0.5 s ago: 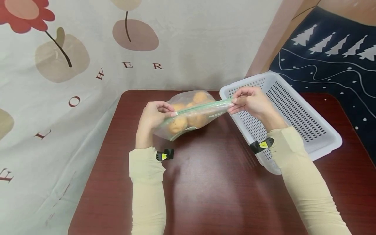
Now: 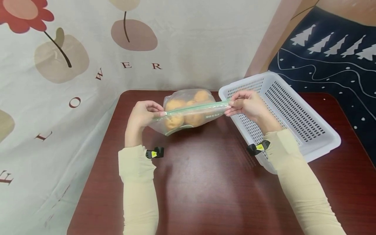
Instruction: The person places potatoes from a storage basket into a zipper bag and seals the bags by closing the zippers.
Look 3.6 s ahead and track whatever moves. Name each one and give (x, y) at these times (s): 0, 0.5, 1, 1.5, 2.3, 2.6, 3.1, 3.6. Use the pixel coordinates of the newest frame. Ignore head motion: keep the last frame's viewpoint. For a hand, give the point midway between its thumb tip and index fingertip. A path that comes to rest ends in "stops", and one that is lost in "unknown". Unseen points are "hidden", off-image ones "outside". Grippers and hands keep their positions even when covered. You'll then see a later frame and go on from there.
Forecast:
clear zipper bag of potatoes: (188, 112) (188, 111) (188, 111) (187, 111) (186, 116) (184, 120) (183, 128) (183, 128)
left hand: (158, 113) (149, 115) (139, 115) (137, 115) (132, 125) (133, 131) (133, 131) (133, 128)
right hand: (225, 103) (223, 107) (224, 108) (223, 109) (219, 123) (219, 123) (225, 118) (244, 113)

